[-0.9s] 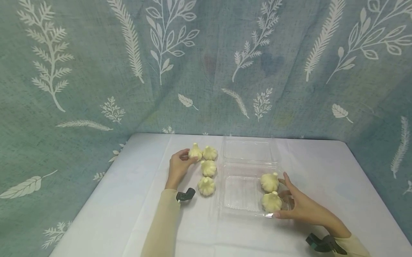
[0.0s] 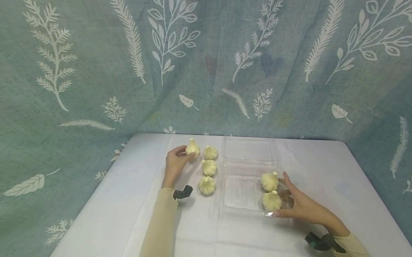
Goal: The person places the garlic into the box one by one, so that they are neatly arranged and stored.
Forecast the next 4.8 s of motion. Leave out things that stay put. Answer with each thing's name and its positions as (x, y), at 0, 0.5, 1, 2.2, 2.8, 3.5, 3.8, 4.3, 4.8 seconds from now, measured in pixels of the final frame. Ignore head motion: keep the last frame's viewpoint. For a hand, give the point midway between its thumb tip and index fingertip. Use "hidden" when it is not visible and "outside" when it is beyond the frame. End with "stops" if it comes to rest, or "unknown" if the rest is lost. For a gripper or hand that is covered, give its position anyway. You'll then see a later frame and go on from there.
pale garlic bulb: (192, 148) (193, 145) (196, 141) (211, 139) (223, 145) (240, 158) (245, 163) (251, 169) (254, 174)
left hand: (184, 150) (184, 146) (187, 142) (201, 141) (213, 148) (229, 159) (234, 164) (240, 170) (243, 174)

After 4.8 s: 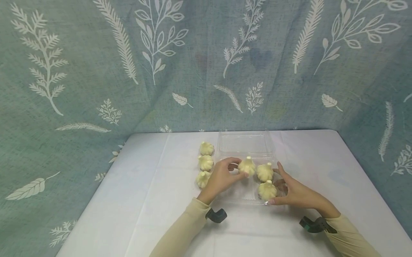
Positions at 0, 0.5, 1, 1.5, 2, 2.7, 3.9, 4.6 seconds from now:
left hand: (237, 167) (238, 170) (239, 172) (239, 171) (239, 172) (236, 167) (199, 152) (183, 159)

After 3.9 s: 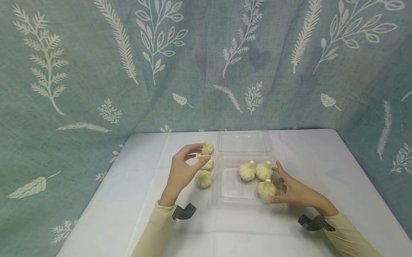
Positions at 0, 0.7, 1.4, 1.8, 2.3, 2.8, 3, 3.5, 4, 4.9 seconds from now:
pale garlic bulb: (204, 179) (204, 179) (204, 179) (204, 178) (204, 177) (204, 178) (204, 178) (202, 177) (200, 174) (205, 170)
left hand: (198, 151) (183, 158) (189, 173) (191, 176) (193, 178) (194, 179) (195, 178) (193, 178) (191, 176) (195, 172)

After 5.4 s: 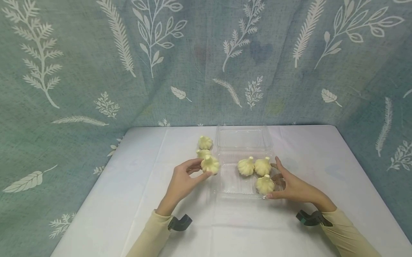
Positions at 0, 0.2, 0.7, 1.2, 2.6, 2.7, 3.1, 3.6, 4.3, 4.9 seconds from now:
pale garlic bulb: (210, 165) (214, 164) (221, 163) (230, 165) (244, 177) (244, 178) (245, 180) (247, 182) stops
left hand: (199, 166) (203, 165) (212, 164) (220, 166) (234, 177) (234, 178) (235, 181) (235, 184) (236, 188) (235, 188)

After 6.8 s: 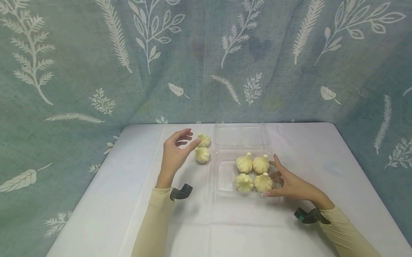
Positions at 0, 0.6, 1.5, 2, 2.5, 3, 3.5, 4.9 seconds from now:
pale garlic bulb: (203, 155) (203, 155) (203, 155) (202, 155) (202, 155) (202, 155) (203, 154) (204, 146)
left hand: (188, 135) (189, 141) (190, 149) (193, 153) (193, 155) (193, 155) (193, 156) (193, 149)

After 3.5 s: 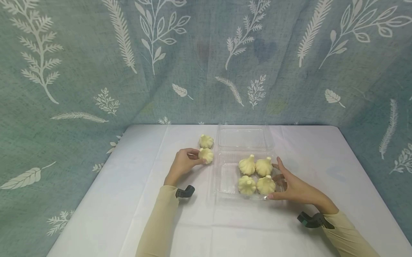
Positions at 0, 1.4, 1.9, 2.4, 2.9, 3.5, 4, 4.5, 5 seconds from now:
pale garlic bulb: (206, 156) (207, 147) (212, 148) (215, 150) (219, 151) (223, 154) (226, 156) (228, 158) (229, 161)
left hand: (195, 157) (196, 150) (200, 150) (204, 151) (208, 153) (213, 155) (215, 157) (217, 159) (218, 160)

